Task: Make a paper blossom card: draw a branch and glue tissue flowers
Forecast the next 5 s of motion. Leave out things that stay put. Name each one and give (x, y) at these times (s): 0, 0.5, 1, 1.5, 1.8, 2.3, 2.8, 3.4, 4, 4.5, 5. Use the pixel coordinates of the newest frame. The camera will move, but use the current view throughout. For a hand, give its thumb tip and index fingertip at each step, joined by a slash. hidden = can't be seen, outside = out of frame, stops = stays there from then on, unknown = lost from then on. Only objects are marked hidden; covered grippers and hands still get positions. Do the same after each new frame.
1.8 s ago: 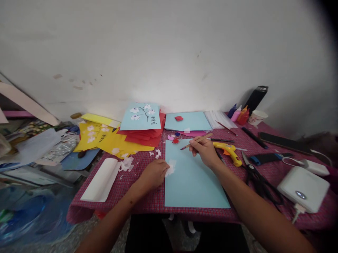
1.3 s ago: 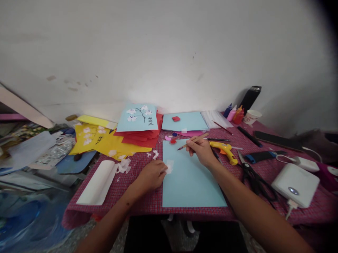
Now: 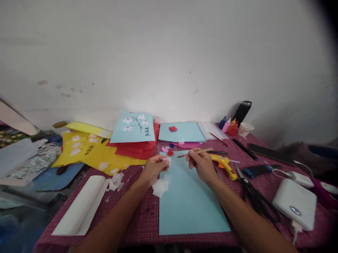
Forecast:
wooden-handled paintbrush: (195, 153) (185, 160) (186, 159) (186, 160) (186, 160) (186, 161) (185, 161) (191, 157) stops
small white tissue square: (167, 162) (169, 165) (169, 163) (169, 166) (171, 166) (173, 168) (172, 168) (152, 164) hidden hidden hidden
left hand: (171, 161)/(168, 161) (170, 163)/(172, 161) (171, 165)/(172, 161) (172, 165)/(172, 163) (173, 166)/(174, 165) (174, 168)/(176, 166) (173, 167)/(175, 167) (151, 159)/(155, 159) (164, 172)/(166, 171) (164, 178)/(165, 179) (165, 177)/(165, 176)
right hand: (190, 151)/(190, 156) (180, 159)/(181, 162) (181, 158)/(182, 162) (180, 162)/(179, 161) (179, 160)/(179, 165) (179, 162)/(179, 165) (177, 161)/(179, 167) (183, 157)/(184, 162) stops

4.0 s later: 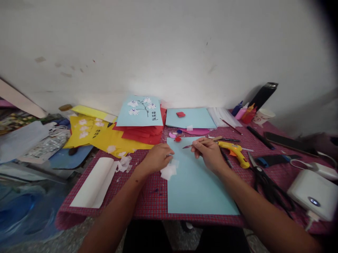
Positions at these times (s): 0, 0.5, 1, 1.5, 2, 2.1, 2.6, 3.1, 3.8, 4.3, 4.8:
small white tissue square: hidden hidden hidden hidden hidden (175, 163) (177, 151) (179, 153) (179, 150) (180, 152) (181, 153)
left hand: (172, 157)/(174, 156) (172, 162)/(173, 163) (173, 161)/(173, 160) (173, 154)/(174, 156) (170, 160)/(172, 163) (171, 159)/(173, 162) (175, 152)/(173, 153) (177, 152)/(174, 153) (181, 152)/(179, 150) (181, 152)/(180, 151) (182, 154)/(181, 154)
right hand: (193, 142)/(194, 147) (194, 142)/(195, 147) (194, 142)/(195, 148) (194, 143)/(194, 149) (192, 145)/(193, 151) (192, 144)/(193, 151) (188, 147)/(187, 150) (188, 146)/(188, 149) (190, 145)/(189, 148) (188, 150)/(189, 151) (188, 148)/(189, 152)

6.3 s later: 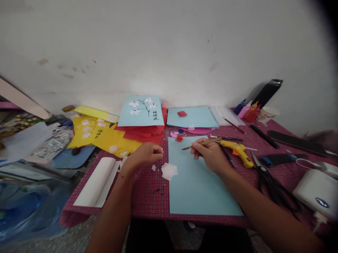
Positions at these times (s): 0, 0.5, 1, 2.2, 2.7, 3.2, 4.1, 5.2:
wooden-handled paintbrush: (202, 144) (201, 145) (201, 145) (195, 157) (202, 143) (196, 150) (198, 148) (198, 142)
small white tissue square: hidden hidden (173, 170) (178, 163) (177, 152) (175, 150) (179, 152) (179, 153)
left hand: (161, 156)/(162, 159) (165, 176)/(168, 169) (168, 173)/(171, 172) (176, 169)/(176, 163) (176, 153)/(173, 157) (176, 149)/(176, 151) (180, 152)/(180, 151) (179, 151)/(178, 154)
right hand: (193, 143)/(194, 148) (193, 144)/(194, 148) (193, 143)/(192, 147) (183, 162)/(187, 159) (205, 138)/(192, 136) (189, 150)/(188, 150) (189, 149)/(187, 148) (193, 145)/(188, 150)

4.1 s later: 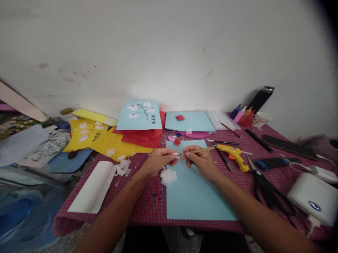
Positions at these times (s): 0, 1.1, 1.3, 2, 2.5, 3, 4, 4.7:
wooden-handled paintbrush: (195, 152) (195, 146) (200, 144) (194, 159) (198, 157) (197, 157) stops
left hand: (177, 156)/(178, 155) (177, 154)/(176, 157) (177, 155)/(176, 158) (180, 156)/(177, 161) (178, 156)/(177, 159) (180, 161)/(178, 160) stops
right hand: (186, 153)/(185, 152) (190, 149)/(186, 154) (194, 145)/(186, 152) (181, 159)/(183, 158) (185, 155)/(187, 155) (183, 157)/(186, 156) stops

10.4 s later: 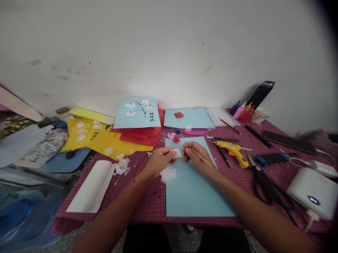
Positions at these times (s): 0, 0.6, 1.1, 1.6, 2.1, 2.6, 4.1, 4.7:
wooden-handled paintbrush: (197, 154) (193, 154) (195, 151) (196, 149) (195, 148) (194, 149) (196, 146) (191, 152)
left hand: (177, 152)/(178, 155) (177, 152)/(178, 154) (177, 157)/(180, 152) (179, 154)/(179, 154) (180, 154)/(179, 155) (180, 155)/(180, 155) (163, 176)/(167, 172) (163, 170)/(171, 167)
right hand: (187, 148)/(184, 147) (181, 154)/(184, 154) (183, 152)/(186, 153) (183, 151)/(185, 152) (185, 152)/(185, 152) (185, 151)/(184, 152) (188, 145)/(190, 151) (183, 154)/(185, 158)

